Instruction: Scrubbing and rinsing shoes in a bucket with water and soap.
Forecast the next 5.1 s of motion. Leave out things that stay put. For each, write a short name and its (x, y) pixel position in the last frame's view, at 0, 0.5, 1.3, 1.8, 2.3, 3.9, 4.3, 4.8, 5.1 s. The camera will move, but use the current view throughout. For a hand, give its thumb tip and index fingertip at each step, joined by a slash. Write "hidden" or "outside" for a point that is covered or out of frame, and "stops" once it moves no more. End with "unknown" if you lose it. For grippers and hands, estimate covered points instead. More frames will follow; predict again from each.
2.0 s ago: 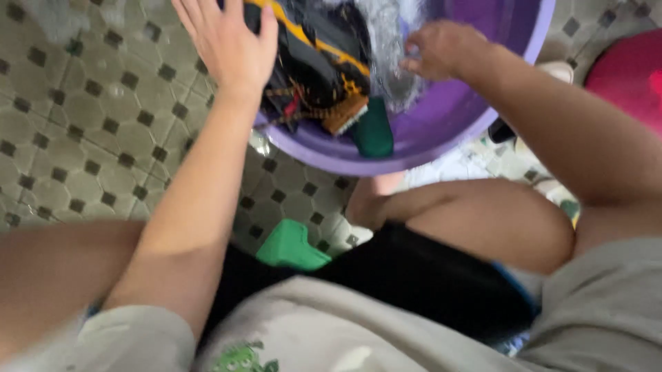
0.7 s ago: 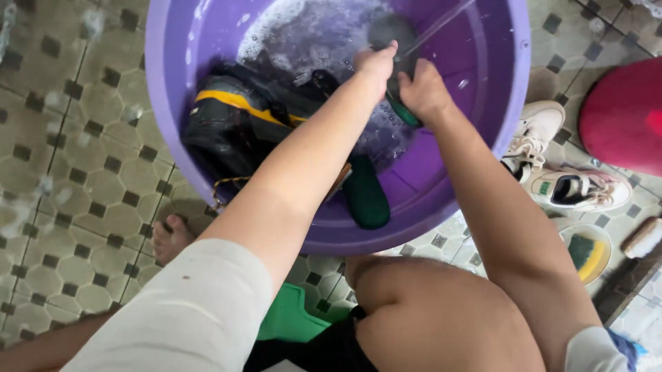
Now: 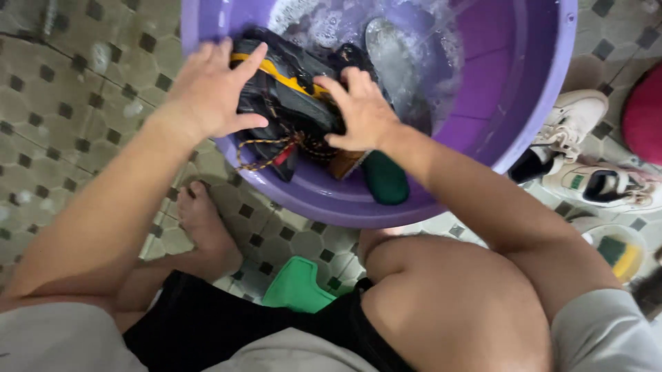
black shoe with yellow trim: (290, 95) (284, 67) (427, 11) (427, 11) (427, 11) (426, 34) (419, 21) stops
black shoe with yellow trim: (350, 62) (350, 62) (336, 71) (345, 22) outside outside stops
grey and green insole: (385, 174) (385, 174) (398, 158) (451, 101) outside outside outside stops
left hand: (260, 130)/(263, 43) (251, 75)/(260, 38) (348, 58)/(304, 39) (341, 58)/(339, 22) (370, 33)/outside outside outside outside outside
right hand: (329, 139)/(320, 74) (325, 110)/(325, 69) (372, 143)/(400, 131) (438, 115)/(456, 90) (450, 2)/outside (527, 22)/(530, 13) outside outside outside

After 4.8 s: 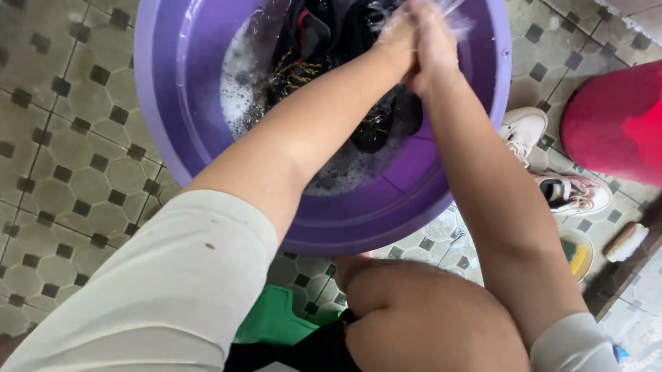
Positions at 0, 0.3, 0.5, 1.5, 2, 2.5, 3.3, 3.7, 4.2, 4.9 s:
black shoe with yellow trim: (302, 52) (302, 52) (300, 53) (324, 14) stops
grey and green insole: (339, 122) (339, 122) (339, 122) (318, 108) (254, 38) (250, 35) (269, 20) stops
grey and green insole: (413, 109) (413, 109) (403, 56) (391, 67) (399, 68) (400, 71) (414, 45) stops
left hand: (421, 33)/(420, 32) (374, 41)/(372, 11) (303, 58)/(264, 42) (327, 111)/(318, 113) (262, 44)/(244, 34) (299, 90)/(267, 44) (295, 98)/(290, 86) (295, 126)/(282, 115) (310, 127)/(308, 125) (319, 83)/(326, 72)
right hand: (411, 7)/(408, 8) (433, 14)/(417, 22) (393, 40)/(402, 39) (402, 50)/(414, 28) (403, 40)/(420, 13) (401, 49)/(413, 19) (350, 147)/(349, 105) (299, 190)/(311, 144) (321, 124)/(326, 126) (337, 74)/(328, 62)

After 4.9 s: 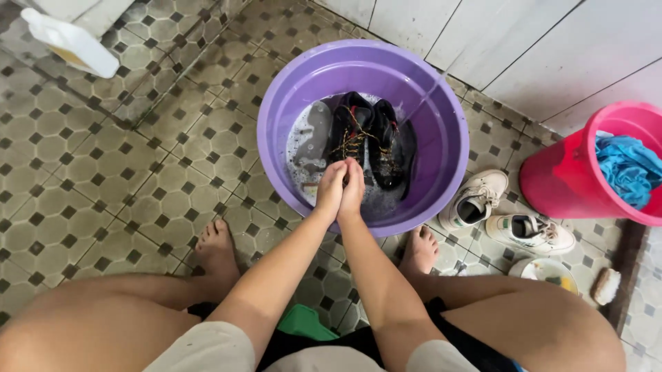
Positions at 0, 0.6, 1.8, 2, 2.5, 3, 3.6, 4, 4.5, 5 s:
left hand: (343, 167)/(346, 163) (346, 170)/(334, 156) (340, 163)/(331, 170) (342, 159)/(336, 157) (347, 155)/(341, 143) (347, 152)/(342, 137) (335, 153)/(332, 141) (329, 150)/(326, 138) (278, 131)/(294, 139) (336, 160)/(326, 168)
right hand: (355, 162)/(348, 157) (362, 168)/(362, 155) (358, 161)/(359, 156) (358, 157)/(356, 151) (368, 154)/(369, 143) (364, 152)/(367, 139) (363, 153)/(369, 139) (366, 155)/(372, 142) (378, 157)/(382, 145) (375, 157)/(378, 146)

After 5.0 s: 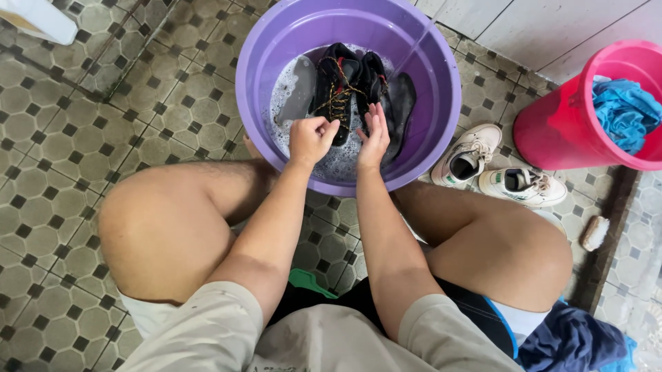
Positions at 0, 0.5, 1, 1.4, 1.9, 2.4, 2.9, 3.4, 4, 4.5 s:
left hand: (337, 121)/(328, 130) (340, 130)/(331, 138) (342, 139)/(344, 137) (346, 137)/(349, 140) (346, 135)/(349, 139) (346, 136)/(349, 141) stops
right hand: (378, 115)/(380, 102) (365, 120)/(362, 115) (353, 130)/(344, 131) (355, 125)/(337, 131) stops

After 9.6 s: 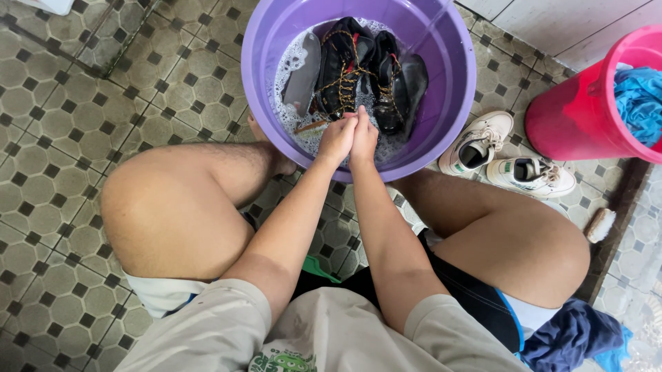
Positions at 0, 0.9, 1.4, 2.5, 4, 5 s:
grey and green insole: (413, 90) (413, 90) (413, 90) (425, 85) (358, 94) (344, 96)
left hand: (355, 118)/(359, 124) (355, 118)/(359, 124) (353, 120)/(340, 122) (349, 108)/(327, 90) (364, 71)/(362, 66) (344, 64)/(349, 86)
right hand: (364, 108)/(345, 114) (364, 107)/(345, 114) (361, 114)/(363, 120) (408, 108)/(430, 100) (354, 100)/(342, 108) (324, 128)/(331, 126)

